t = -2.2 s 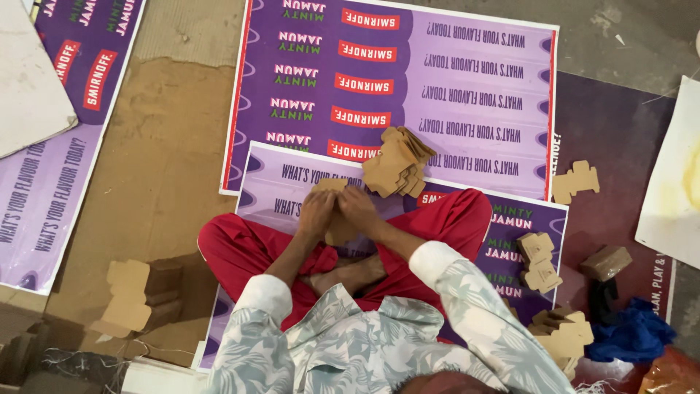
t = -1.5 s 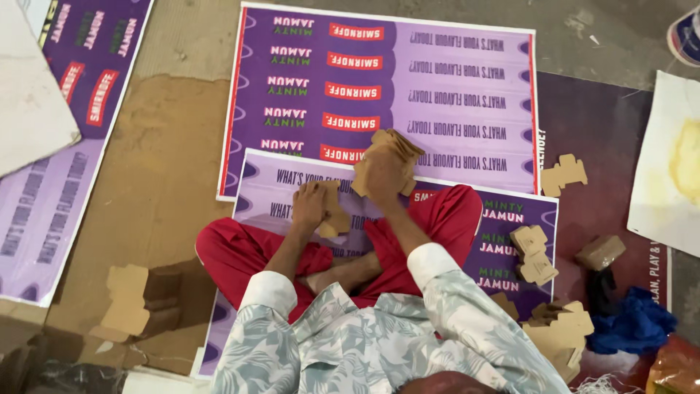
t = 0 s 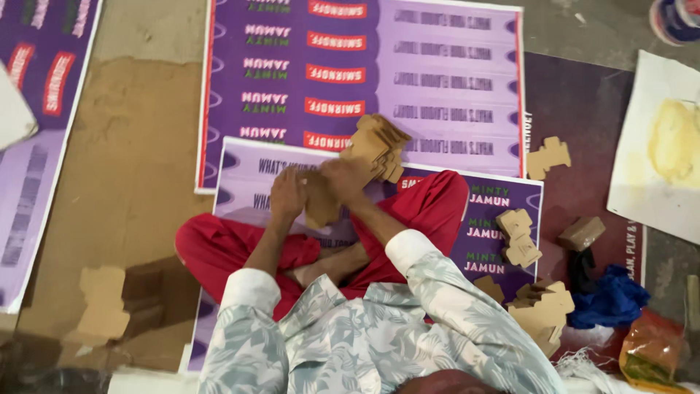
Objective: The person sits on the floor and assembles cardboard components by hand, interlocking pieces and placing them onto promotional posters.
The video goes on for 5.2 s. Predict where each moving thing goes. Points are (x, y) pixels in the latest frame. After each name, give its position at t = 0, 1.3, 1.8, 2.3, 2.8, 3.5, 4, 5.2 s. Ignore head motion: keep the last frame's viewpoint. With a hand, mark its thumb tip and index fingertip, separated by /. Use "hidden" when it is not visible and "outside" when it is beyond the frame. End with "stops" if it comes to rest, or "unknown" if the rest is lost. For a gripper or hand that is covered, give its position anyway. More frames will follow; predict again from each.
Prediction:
left hand: (308, 176)/(300, 160) (314, 185)/(309, 160) (307, 179)/(311, 158) (308, 199)/(313, 168) (317, 185)/(315, 164) (316, 194)/(320, 176) (312, 180)/(315, 163) (311, 208)/(313, 178)
right hand: (327, 165)/(321, 151) (340, 148)/(338, 142) (320, 176)/(307, 157) (313, 189)/(306, 176) (362, 142)/(366, 128) (315, 185)/(309, 173) (368, 133)/(370, 123) (313, 194)/(306, 181)

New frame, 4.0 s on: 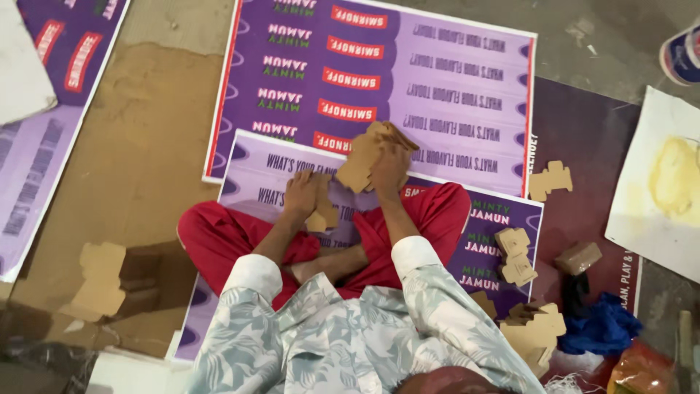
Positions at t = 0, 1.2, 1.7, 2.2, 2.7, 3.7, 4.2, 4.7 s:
left hand: (317, 181)/(322, 165) (313, 209)/(318, 180) (311, 200)/(313, 175) (315, 195)/(320, 178) (316, 201)/(316, 172) (321, 191)/(324, 170) (313, 200)/(316, 170) (318, 194)/(321, 173)
right hand: (377, 140)/(380, 131) (317, 194)/(311, 181) (354, 157)/(351, 146) (322, 187)/(318, 180) (345, 165)/(341, 159) (321, 189)/(317, 181) (378, 147)/(379, 134) (323, 184)/(318, 179)

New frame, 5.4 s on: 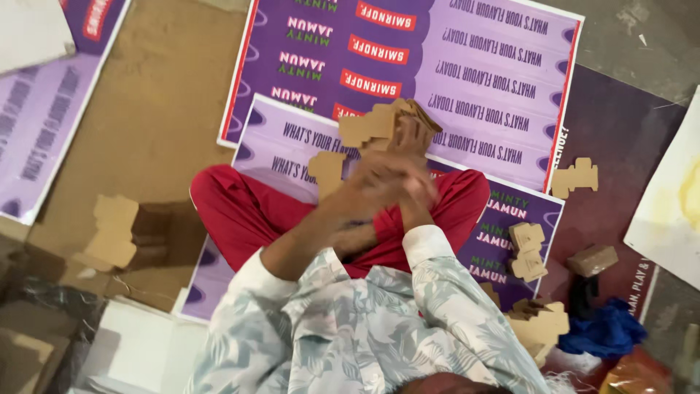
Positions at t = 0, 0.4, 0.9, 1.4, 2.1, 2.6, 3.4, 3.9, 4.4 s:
folded brown cardboard pieces: (326, 173) (326, 173) (326, 173) (326, 173) (332, 184) stops
brown die-cut cardboard blank: (367, 126) (363, 125) (364, 125) (366, 125) (392, 136) hidden hidden hidden hidden
left hand: (412, 187)/(424, 188) (506, 381)/outside (514, 331)/(554, 386) (546, 381)/(606, 387) (346, 178)/(339, 159) (331, 167)/(336, 149) (329, 171)/(331, 154) (328, 170)/(332, 149) (330, 175)/(335, 158)
right hand: (394, 124)/(399, 113) (374, 134)/(374, 122) (377, 136)/(376, 125) (378, 135)/(378, 121) (417, 117)/(420, 106) (340, 156)/(332, 142) (339, 163)/(335, 153) (344, 158)/(340, 140) (338, 164)/(332, 153)

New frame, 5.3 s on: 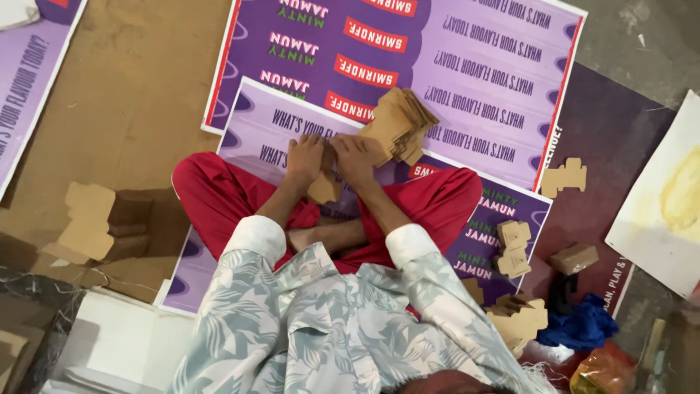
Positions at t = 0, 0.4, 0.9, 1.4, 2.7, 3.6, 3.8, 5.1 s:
left hand: (319, 152)/(324, 137) (321, 158)/(328, 142) (320, 160)/(320, 143) (318, 155)/(325, 138) (315, 161)/(312, 141) (317, 167)/(325, 150) (314, 170)/(322, 150) (315, 189)/(333, 147)
right hand: (339, 145)/(332, 127) (333, 151)/(326, 140) (330, 147)/(327, 141) (338, 144)/(330, 128) (342, 143)/(340, 133) (327, 160)/(322, 150) (321, 163)/(318, 152) (392, 113)/(396, 107)

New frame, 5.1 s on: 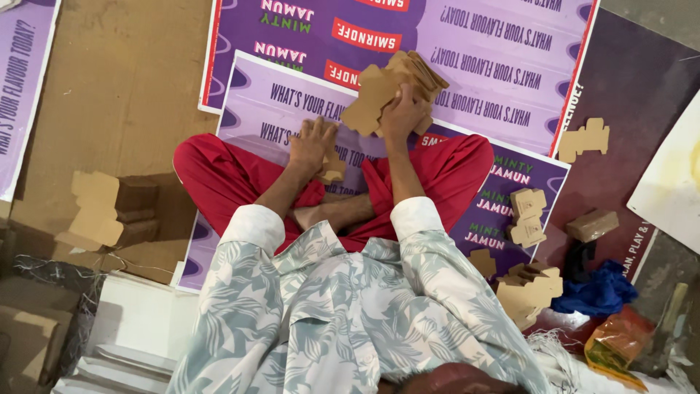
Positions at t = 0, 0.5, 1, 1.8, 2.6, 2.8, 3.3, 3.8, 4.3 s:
folded brown cardboard pieces: (329, 161) (330, 162) (328, 157) (332, 144) (331, 149) (330, 147) (329, 145) (332, 151) (334, 148)
left hand: (320, 165)/(337, 121) (321, 170)/(335, 122) (312, 157)/(337, 128) (319, 132)/(328, 109) (318, 138)/(330, 117) (321, 131)/(325, 114) (324, 131)/(329, 102) (324, 128)/(334, 110) (328, 131)/(330, 107)
right hand: (397, 80)/(400, 73) (400, 80)/(406, 76) (434, 60)/(444, 39) (339, 116)/(329, 104) (330, 126)/(323, 110) (329, 131)/(319, 111) (375, 88)/(374, 69) (336, 117)/(327, 103) (338, 111)/(336, 103)

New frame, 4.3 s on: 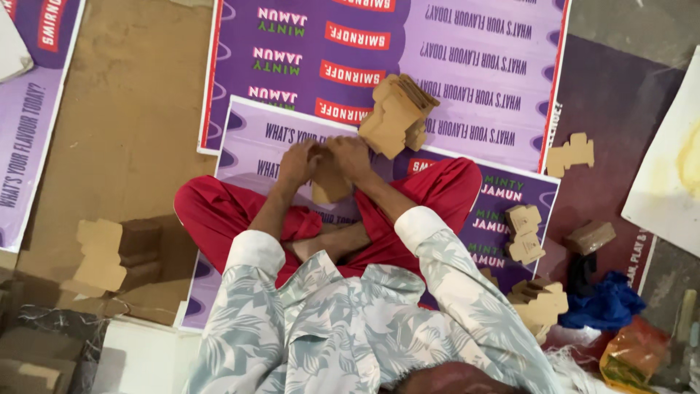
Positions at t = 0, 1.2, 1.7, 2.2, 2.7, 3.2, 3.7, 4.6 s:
left hand: (323, 162)/(323, 140) (323, 170)/(328, 153) (320, 148)/(323, 131) (323, 151)/(327, 136) (318, 149)/(322, 138) (322, 150)/(325, 134) (324, 161)/(330, 142) (321, 150)/(324, 131)
right hand: (331, 143)/(328, 136) (330, 164)/(323, 147) (389, 107)/(392, 94) (326, 154)/(321, 136) (319, 147)/(317, 139) (344, 131)/(338, 115) (325, 149)/(321, 140) (351, 130)/(344, 107)

